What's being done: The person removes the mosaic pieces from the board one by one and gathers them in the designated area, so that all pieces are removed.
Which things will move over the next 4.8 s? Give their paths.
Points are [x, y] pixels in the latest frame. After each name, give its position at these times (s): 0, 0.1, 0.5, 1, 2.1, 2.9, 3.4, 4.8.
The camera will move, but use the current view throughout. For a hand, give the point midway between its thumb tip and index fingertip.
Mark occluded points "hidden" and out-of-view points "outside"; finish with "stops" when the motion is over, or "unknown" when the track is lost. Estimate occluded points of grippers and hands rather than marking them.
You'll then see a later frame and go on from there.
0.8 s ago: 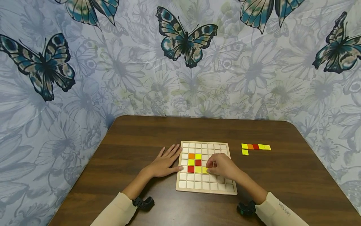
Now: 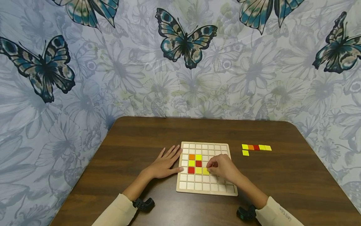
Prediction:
yellow square mosaic tile: [205, 171] [205, 172] [205, 172] [209, 169] [225, 161] [237, 154] [241, 152] [252, 151]
right hand: [203, 169] [203, 170] [202, 170] [206, 167] [221, 159] [234, 152] [238, 150] [249, 149]

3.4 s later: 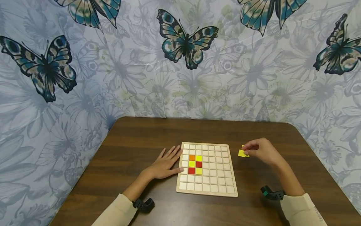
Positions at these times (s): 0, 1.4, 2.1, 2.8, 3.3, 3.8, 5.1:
yellow square mosaic tile: [241, 153] [253, 152] [254, 154] stops
right hand: [239, 151] [249, 150] [250, 152] [250, 152] [249, 149] [235, 149] [202, 156]

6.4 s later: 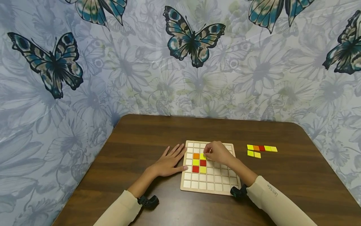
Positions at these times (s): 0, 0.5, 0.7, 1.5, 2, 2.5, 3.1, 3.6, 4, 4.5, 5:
yellow square mosaic tile: [202, 156] [203, 157] [202, 157] [215, 158] [227, 156] [235, 155] [246, 151] [254, 150] [258, 149] [264, 151] [266, 153]
right hand: [199, 155] [199, 155] [199, 155] [211, 156] [223, 155] [232, 153] [243, 149] [251, 146] [254, 146] [260, 148] [262, 151]

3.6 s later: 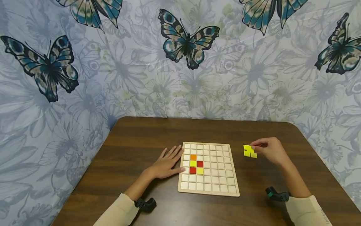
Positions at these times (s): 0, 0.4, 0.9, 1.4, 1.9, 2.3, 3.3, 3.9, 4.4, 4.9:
yellow square mosaic tile: [250, 149] [254, 149] [260, 150] [261, 153] [262, 155] stops
right hand: [247, 146] [250, 146] [255, 148] [258, 150] [259, 153] [259, 153] [252, 145] [233, 149] [217, 156] [203, 161]

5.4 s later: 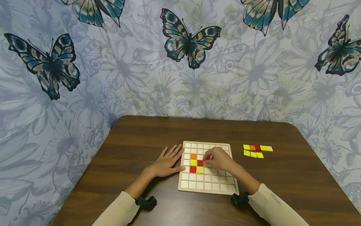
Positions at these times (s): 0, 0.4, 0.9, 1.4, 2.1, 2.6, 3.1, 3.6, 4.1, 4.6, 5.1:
red square mosaic tile: [200, 163] [200, 163] [200, 163] [200, 164] [204, 162] [214, 160] [225, 158] [235, 153] [243, 150] [249, 149] [255, 150]
right hand: [199, 162] [198, 163] [197, 162] [196, 162] [200, 160] [210, 158] [221, 156] [232, 151] [240, 149] [246, 147] [251, 148]

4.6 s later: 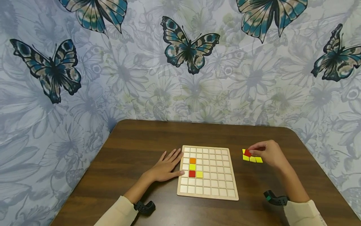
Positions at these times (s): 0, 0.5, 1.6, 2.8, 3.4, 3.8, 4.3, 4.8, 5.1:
red square mosaic tile: [248, 153] [253, 154] [269, 158] [267, 159] [265, 160] [265, 160] [265, 160] hidden hidden
right hand: [245, 151] [250, 152] [265, 155] [264, 158] [264, 156] [259, 150] [250, 148] [242, 149] [235, 151]

